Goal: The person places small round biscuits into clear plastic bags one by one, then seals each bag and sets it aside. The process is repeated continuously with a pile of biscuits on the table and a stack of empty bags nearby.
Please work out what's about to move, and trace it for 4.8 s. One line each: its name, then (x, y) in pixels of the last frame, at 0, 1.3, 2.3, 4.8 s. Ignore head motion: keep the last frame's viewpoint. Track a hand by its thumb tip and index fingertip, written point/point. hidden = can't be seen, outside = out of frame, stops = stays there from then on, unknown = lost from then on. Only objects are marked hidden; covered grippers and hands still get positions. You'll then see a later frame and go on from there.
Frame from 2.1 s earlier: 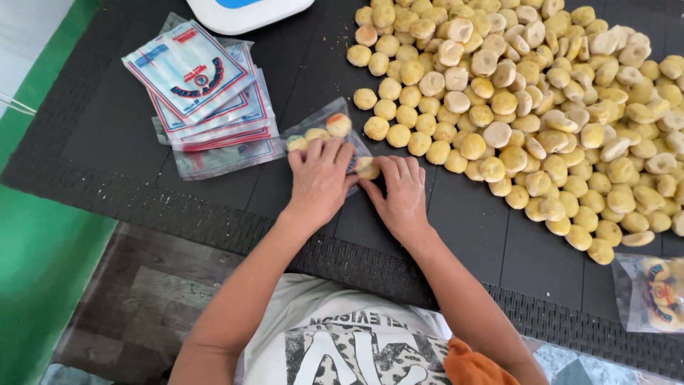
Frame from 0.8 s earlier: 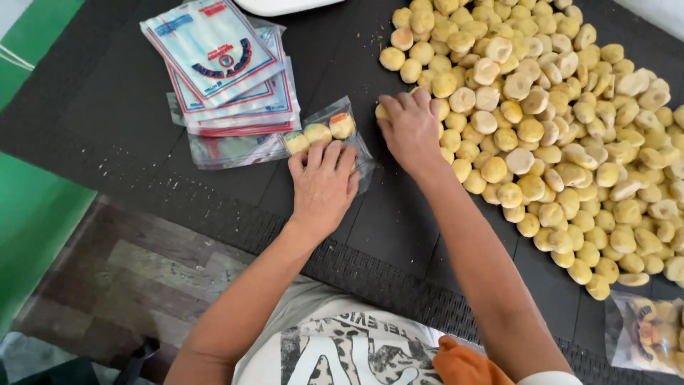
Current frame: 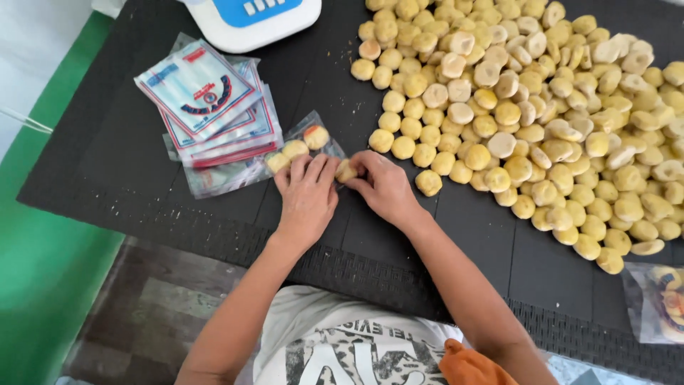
clear printed plastic bag: (307, 155) (320, 167) (327, 169) (683, 299)
left hand: (336, 180)/(337, 160) (336, 196)/(337, 167) (297, 202)/(298, 185) (300, 165)/(303, 157)
right hand: (345, 180)/(353, 165) (361, 186)/(358, 184) (362, 199)/(358, 194) outside

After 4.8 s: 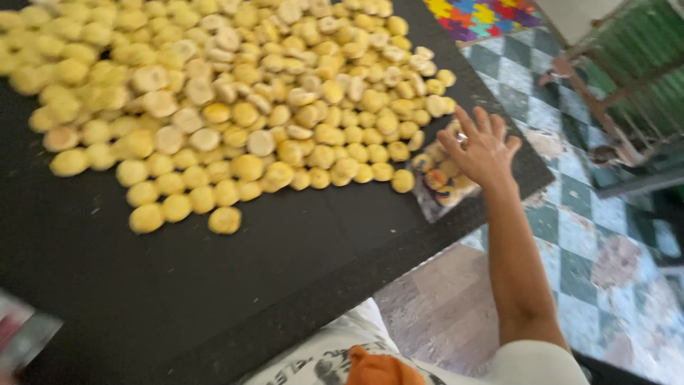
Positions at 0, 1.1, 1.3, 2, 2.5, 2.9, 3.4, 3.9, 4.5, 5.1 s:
clear printed plastic bag: hidden hidden hidden outside outside (46, 345) (78, 298) (94, 297) (84, 297) (72, 311)
round yellow biscuit: (69, 163) (69, 163) (69, 163) (69, 163) (69, 163) (69, 163) (71, 170) (93, 231) (109, 264) (159, 294)
left hand: (58, 313)/(52, 304) outside outside (2, 321)/outside (3, 314)/outside outside (113, 305)/(100, 286) (132, 315)/(114, 284) (135, 314)/(112, 287) (111, 317)/(105, 294)
right hand: (445, 135)/(460, 111) (175, 296)/(160, 293) (174, 296)/(158, 295) outside outside (41, 276)/(21, 276) (81, 179)/(62, 155) (99, 245)/(86, 216) (172, 302)/(148, 303) (158, 290)/(166, 266)

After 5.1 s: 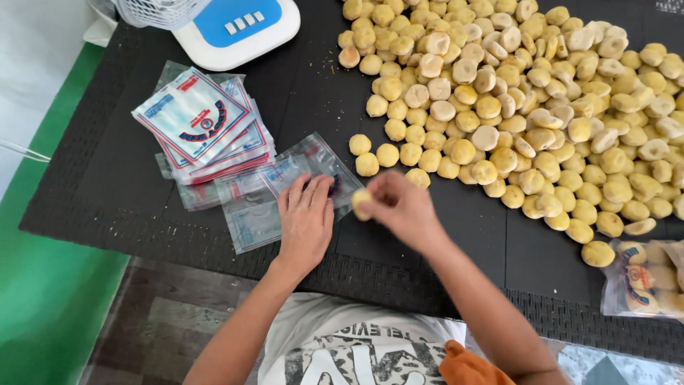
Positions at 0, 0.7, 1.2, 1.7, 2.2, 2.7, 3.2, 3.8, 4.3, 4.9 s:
clear printed plastic bag: (312, 176) (303, 173) (309, 168) (307, 173) (304, 173) (314, 176) (314, 169) (323, 165) (322, 160) (326, 160)
round yellow biscuit: (362, 203) (358, 202) (330, 205) hidden hidden hidden hidden hidden (302, 141) (292, 151)
round yellow biscuit: (360, 144) (360, 144) (360, 144) (356, 151) (342, 195) (349, 199) (337, 188) (324, 176) (323, 144) (311, 144)
round yellow biscuit: (367, 165) (367, 165) (367, 165) (367, 164) (357, 208) (386, 201) (344, 186) (344, 175) (345, 140) (330, 134)
left hand: (327, 197)/(335, 180) (318, 197)/(326, 173) (330, 192)/(329, 172) (333, 190)/(334, 175) (334, 192)/(334, 173) (347, 202)/(346, 181) (344, 213)/(340, 179) (327, 189)/(317, 171) (305, 183)/(308, 157) (323, 185)/(330, 157)
right hand: (359, 200)/(372, 188) (352, 212)/(359, 192) (362, 196)/(354, 187) (353, 167)/(353, 144) (343, 214)/(354, 197) (372, 208)/(370, 180) (344, 195)/(348, 188) (350, 195)/(344, 190) (357, 190)/(344, 156) (372, 171)/(377, 147)

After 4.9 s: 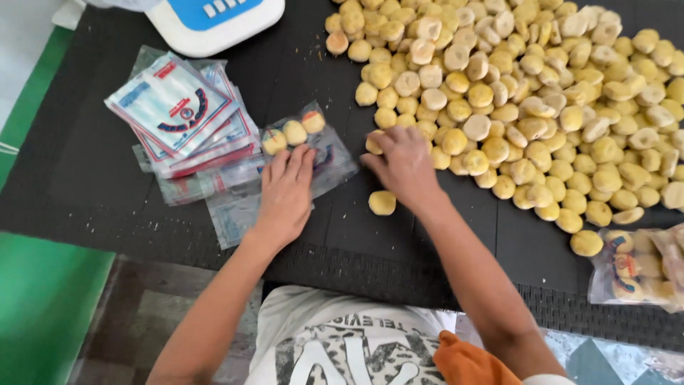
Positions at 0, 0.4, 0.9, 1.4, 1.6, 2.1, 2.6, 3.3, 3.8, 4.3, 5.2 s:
clear printed plastic bag: (310, 150) (313, 148) (319, 145) (307, 147) (302, 146) (301, 150) (304, 144) (303, 144) (301, 142) (307, 147) (328, 140)
round yellow biscuit: (382, 202) (382, 202) (381, 200) (397, 195) stops
round yellow biscuit: (274, 141) (280, 144) (282, 144) (273, 140) (270, 141) (272, 142) (269, 140) (275, 141) (269, 141) (277, 139) (307, 119)
round yellow biscuit: (294, 133) (299, 132) (301, 132) (291, 129) (287, 131) (290, 133) (286, 129) (293, 131) (287, 129) (298, 131) (329, 120)
round yellow biscuit: (313, 122) (316, 120) (318, 119) (309, 118) (305, 119) (307, 122) (304, 116) (312, 121) (304, 116) (317, 121) (350, 124)
round yellow biscuit: (376, 142) (372, 161) (328, 177) hidden hidden hidden hidden hidden hidden hidden (301, 148)
round yellow biscuit: (366, 94) (366, 94) (366, 94) (360, 90) (357, 101) (362, 169) (328, 167) (326, 173) (319, 164) (313, 155) (323, 145)
round yellow biscuit: hidden hidden hidden hidden hidden (357, 70) (361, 67) (340, 171) (335, 146) (332, 146) (346, 148)
left hand: (307, 175)/(314, 147) (326, 167)/(324, 146) (334, 172)/(332, 149) (317, 168)/(322, 149) (324, 166)/(319, 152) (320, 167)/(322, 154) (334, 173)/(324, 150) (331, 180)/(332, 156) (321, 167)/(326, 148) (320, 182)/(304, 148) (290, 165)/(296, 163)
right hand: (359, 161)/(363, 136) (364, 170)/(372, 145) (374, 207)/(372, 184) (364, 102)/(360, 80) (358, 111)/(355, 87) (364, 182)/(363, 158) (370, 88)/(370, 69) (345, 184)/(344, 175) (331, 168)/(338, 136) (347, 159)/(342, 160) (333, 176)/(331, 161)

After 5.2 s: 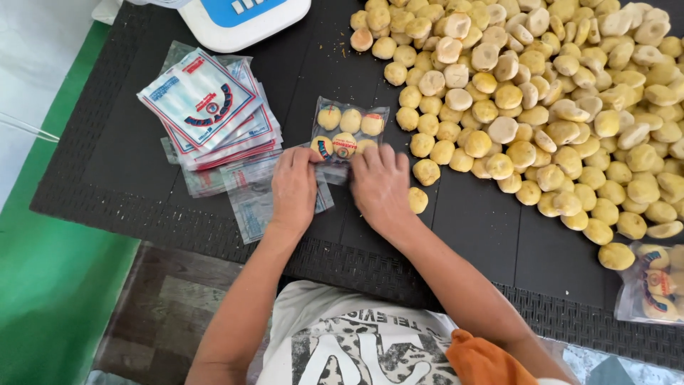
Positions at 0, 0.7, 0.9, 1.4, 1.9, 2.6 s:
round yellow biscuit: (329, 118) (317, 124) (317, 124) (318, 125) (319, 125) (315, 121)
round yellow biscuit: (351, 120) (340, 120) (340, 123) (342, 121) (342, 120) (337, 118)
round yellow biscuit: (372, 124) (363, 119) (361, 121) (363, 118) (365, 118) (359, 117)
left hand: (311, 163)/(316, 162) (317, 177)/(318, 163) (335, 178)/(337, 141) (371, 171)/(369, 141) (378, 157)/(373, 133) (350, 156)/(358, 134)
right hand: (353, 176)/(351, 160) (326, 163)/(327, 136) (355, 182)/(368, 140) (377, 168)/(380, 159) (382, 166)/(384, 167) (376, 165)/(379, 161)

